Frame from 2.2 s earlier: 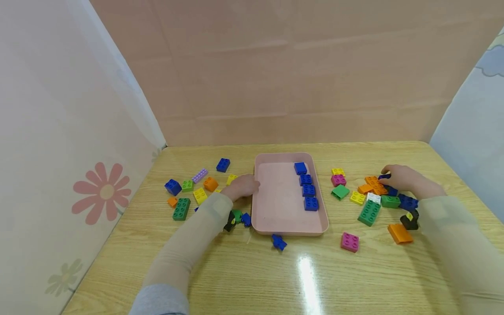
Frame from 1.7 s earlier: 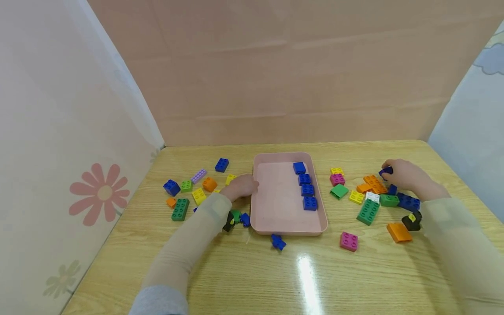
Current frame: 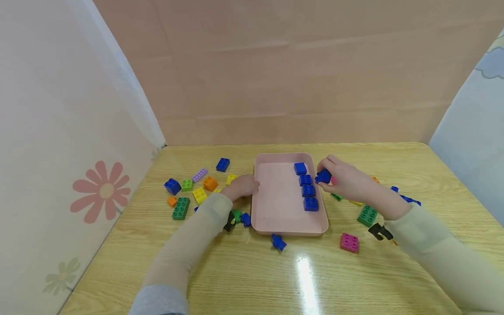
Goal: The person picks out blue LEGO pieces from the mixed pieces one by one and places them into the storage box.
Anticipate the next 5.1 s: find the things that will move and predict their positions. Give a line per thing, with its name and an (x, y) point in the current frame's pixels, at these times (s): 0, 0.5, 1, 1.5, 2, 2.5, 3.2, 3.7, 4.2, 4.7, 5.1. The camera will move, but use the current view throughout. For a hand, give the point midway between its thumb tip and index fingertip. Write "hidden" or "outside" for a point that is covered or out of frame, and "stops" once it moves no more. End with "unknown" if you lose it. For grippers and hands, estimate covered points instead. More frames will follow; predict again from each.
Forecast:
square blue LEGO brick: (324, 177) (315, 188) (309, 202) (311, 214) (312, 217) stops
right hand: (325, 181) (319, 194) (313, 208) (314, 222) (315, 225) (316, 226) (314, 224) (317, 216) (333, 199) (381, 175) (398, 183)

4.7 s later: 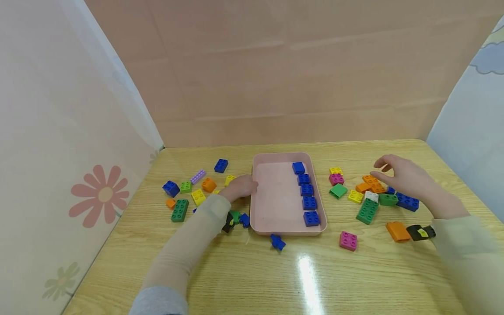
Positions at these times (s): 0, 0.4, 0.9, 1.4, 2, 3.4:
small narrow blue LEGO brick: (391, 191) (391, 191) (392, 187) (392, 186) (385, 175) hidden
right hand: (379, 173) (396, 180) (399, 187) (398, 188) (389, 177) unknown

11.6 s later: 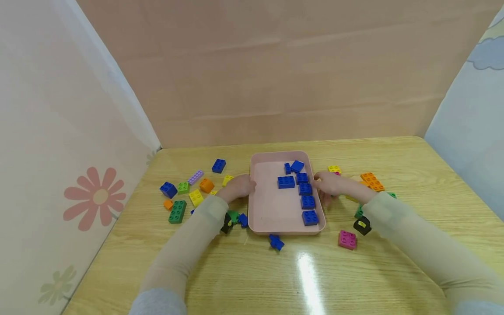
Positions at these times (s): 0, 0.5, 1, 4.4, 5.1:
small irregular blue LEGO piece: (276, 242) (276, 242) (276, 242) hidden (284, 193)
left hand: (256, 189) (257, 190) (256, 187) (289, 194) (289, 193)

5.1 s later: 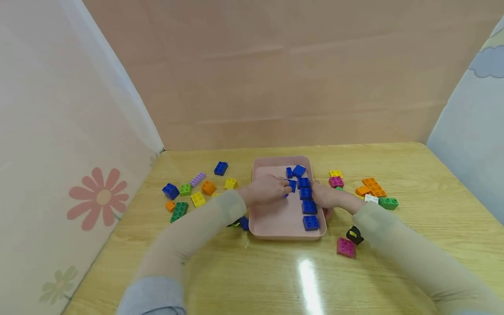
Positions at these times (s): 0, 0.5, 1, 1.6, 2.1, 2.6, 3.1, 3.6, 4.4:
small blue LEGO brick: (244, 224) (244, 224) (244, 224) (244, 224) (244, 223) (243, 204) (279, 208) (288, 211) (287, 210)
left hand: (291, 196) (259, 195) (250, 223) (252, 228) (252, 227) (250, 209) (286, 212) (299, 210) (299, 210)

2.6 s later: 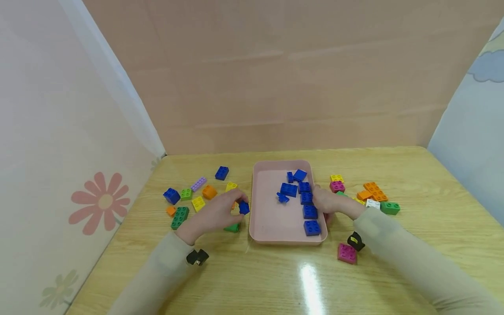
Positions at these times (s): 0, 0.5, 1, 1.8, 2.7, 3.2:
small blue LEGO brick: (244, 208) (280, 213) (289, 215) stops
left hand: (251, 213) (287, 217) (300, 215) (300, 214) (270, 185) (222, 167)

